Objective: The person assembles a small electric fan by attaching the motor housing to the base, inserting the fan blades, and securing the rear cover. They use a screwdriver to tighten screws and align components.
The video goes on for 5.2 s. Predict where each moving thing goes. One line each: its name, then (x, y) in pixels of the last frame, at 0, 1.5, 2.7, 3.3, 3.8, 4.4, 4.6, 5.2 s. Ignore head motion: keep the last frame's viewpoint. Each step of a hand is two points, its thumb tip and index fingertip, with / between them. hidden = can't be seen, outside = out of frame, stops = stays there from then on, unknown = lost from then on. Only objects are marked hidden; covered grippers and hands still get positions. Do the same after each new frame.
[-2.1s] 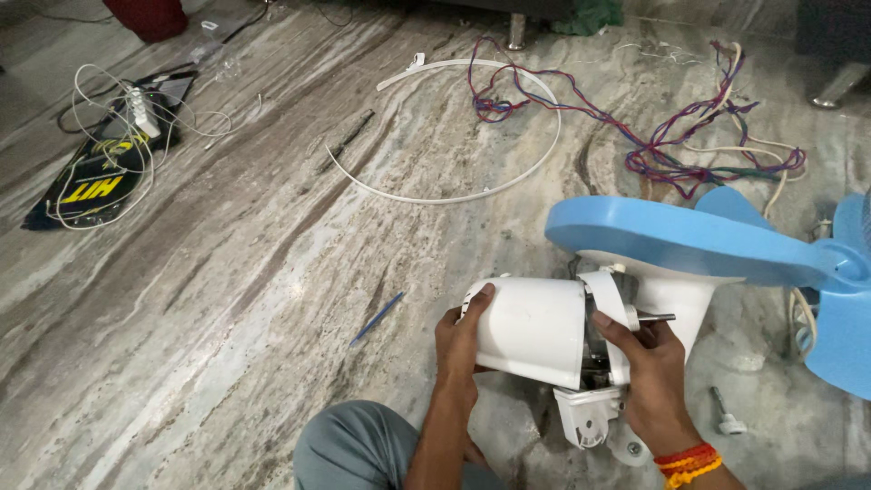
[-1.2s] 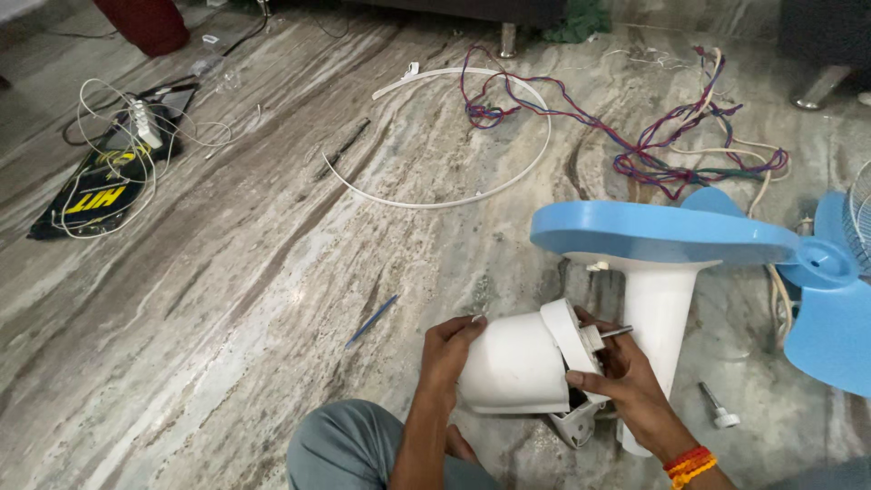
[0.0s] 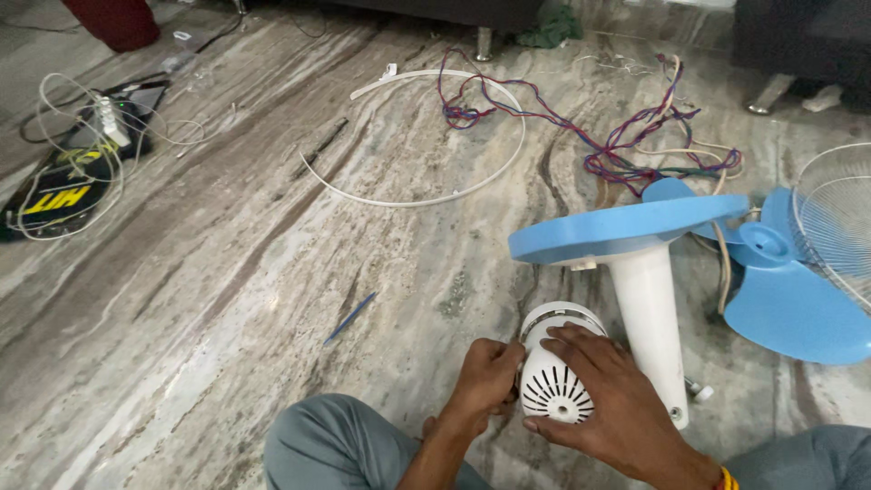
white fan motor housing: (558, 370) (658, 405) (588, 350) (595, 346) (580, 350) (561, 343) (566, 343) (555, 341)
blue fan base with white stand: (631, 250) (637, 257) (572, 199) (579, 196) (572, 194) (566, 187) (570, 186) (559, 183)
left hand: (523, 346)/(525, 376) (604, 384)/(664, 382) (571, 367)/(545, 342) (563, 357)/(536, 345) (545, 362)/(595, 353) (514, 349)/(561, 348) (517, 351)/(558, 352) (503, 354)/(559, 349)
right hand: (535, 426)/(545, 342) (639, 375)/(641, 351) (645, 329)/(648, 333) (654, 325)/(657, 332) (623, 335)/(634, 343) (609, 355)/(621, 357) (638, 329)/(637, 354) (609, 363)/(608, 346)

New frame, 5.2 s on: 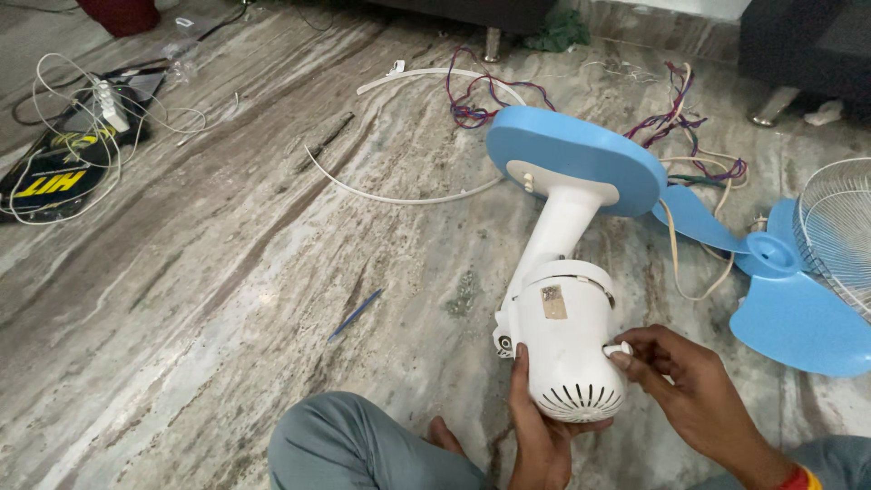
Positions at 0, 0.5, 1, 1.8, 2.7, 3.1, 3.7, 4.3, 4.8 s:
white fan motor housing: (568, 340) (558, 334) (548, 330) (564, 326) (528, 310) (525, 307) (521, 307) (521, 306) (520, 315)
blue fan base with white stand: (574, 184) (565, 180) (551, 177) (571, 178) (579, 183) (560, 178) (568, 176) stops
left hand: (516, 351)/(571, 348) (506, 351)/(552, 338) (498, 355)/(550, 335) (507, 343)/(541, 343) (556, 313)/(484, 263) (553, 315)/(483, 260) (543, 314)/(479, 260) (545, 311)/(480, 258) (537, 310)/(466, 263)
right hand: (623, 363)/(621, 346) (652, 316)/(618, 338) (630, 307)/(619, 334) (610, 332)/(610, 324) (549, 318)/(566, 313) (544, 317)/(561, 311) (543, 319)/(559, 313) (541, 313)/(558, 309) (596, 303)/(596, 302)

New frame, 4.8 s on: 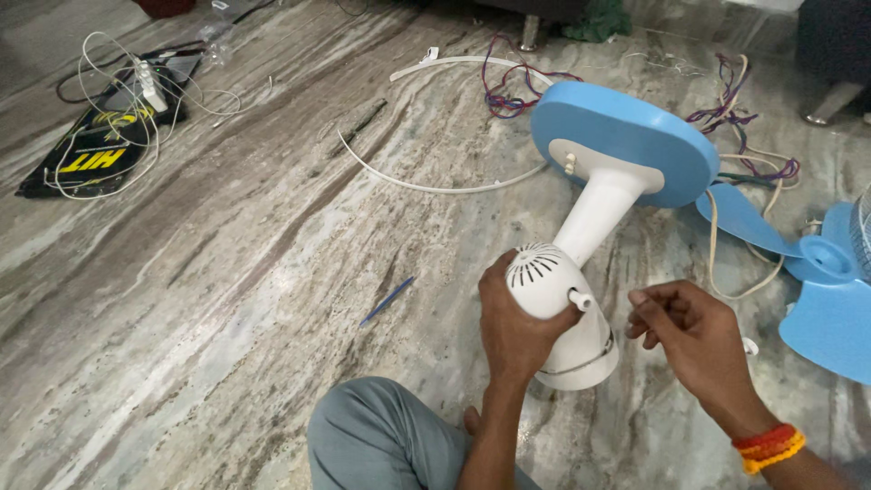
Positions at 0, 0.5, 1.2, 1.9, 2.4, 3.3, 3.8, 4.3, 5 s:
white fan motor housing: (561, 310) (546, 303) (555, 306) (539, 302) (513, 301) (508, 311) (514, 317) stops
left hand: (579, 306)/(505, 255) (539, 284)/(473, 270) (563, 293)/(480, 256) (528, 276)/(463, 262) (482, 264)/(447, 266) (501, 295)/(508, 301) (504, 296)/(508, 307) (505, 292)/(511, 305) (494, 294)/(503, 311)
right hand: (641, 302)/(638, 301) (556, 365)/(603, 288) (570, 373)/(609, 299) (560, 369)/(592, 285) (554, 371)/(578, 264) (532, 371)/(561, 272) (539, 377)/(568, 277) (529, 363)/(574, 276) (595, 379)/(596, 275)

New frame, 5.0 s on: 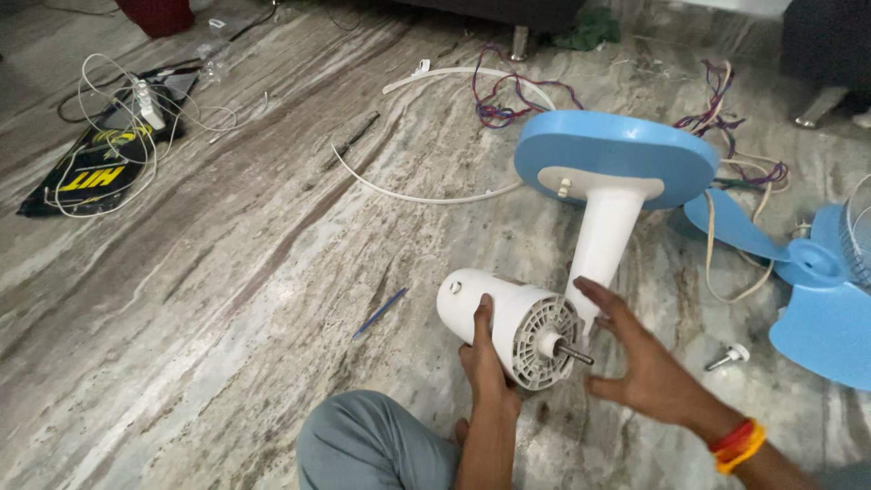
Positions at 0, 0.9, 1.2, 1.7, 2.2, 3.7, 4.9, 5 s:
white fan motor housing: (509, 324) (519, 324) (505, 313) (512, 314) (512, 323) (469, 305) (519, 305) (519, 306)
blue screwdriver: (380, 313) (380, 313) (380, 313) (380, 313) (380, 313) (454, 266) (599, 354) (600, 352)
left hand: (484, 300)/(495, 317) (487, 302)/(503, 318) (486, 302)/(506, 310) (492, 301)/(508, 310) (478, 303)/(502, 298) (477, 309)/(483, 328) (518, 295)/(501, 308) (517, 296)/(503, 305)
right hand: (585, 383)/(582, 278) (551, 341)/(574, 266) (497, 347)/(550, 291) (514, 363)/(555, 293) (783, 280)/(695, 291) (435, 267)/(452, 262) (591, 362)/(591, 344) (591, 361)/(591, 345)

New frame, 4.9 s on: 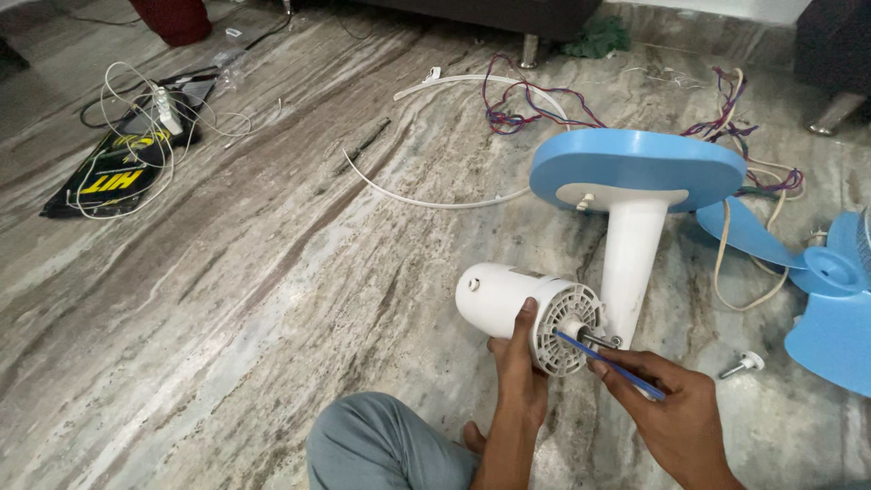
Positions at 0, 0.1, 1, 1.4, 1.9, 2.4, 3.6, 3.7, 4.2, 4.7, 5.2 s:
blue screwdriver: (610, 365) (611, 363) (568, 337) (573, 341) (568, 333) (569, 333) (568, 333) (569, 333) (574, 333) (578, 334) (581, 344)
right hand: (602, 373)/(602, 355) (602, 372)/(602, 355) (575, 350)/(592, 357) (574, 358)/(581, 339) (571, 349)/(592, 352) (575, 347)/(595, 346) (571, 349)/(573, 332) (570, 349)/(571, 335) (566, 346)/(574, 336) (573, 346)/(578, 330) (564, 351)/(572, 342)

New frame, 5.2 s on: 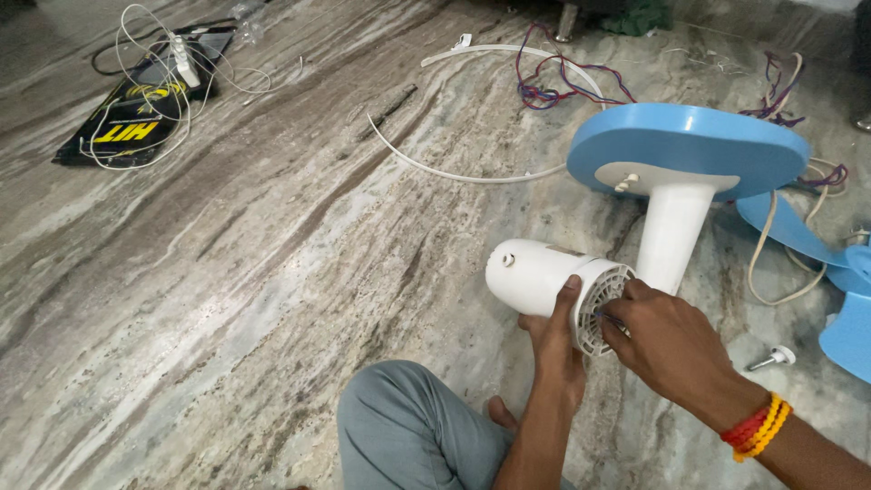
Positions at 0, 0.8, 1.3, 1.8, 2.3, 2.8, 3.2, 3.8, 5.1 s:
blue screwdriver: (619, 325) (614, 320) (615, 320) (612, 319) (659, 331) (713, 345) (713, 338) (700, 288) (726, 321)
left hand: (574, 286)/(529, 301) (576, 287)/(528, 305) (575, 288)/(533, 301) (577, 287)/(530, 305) (574, 286)/(535, 297) (577, 286)/(533, 303) (576, 286)/(533, 304) (574, 285)/(529, 299) (543, 284)/(539, 294)
right hand: (602, 330)/(609, 323) (603, 328)/(613, 319) (606, 327)/(616, 322) (605, 328)/(612, 319) (613, 328)/(609, 307) (613, 325)/(609, 304) (604, 321)/(605, 308) (673, 292)/(679, 280) (619, 357)/(631, 291)

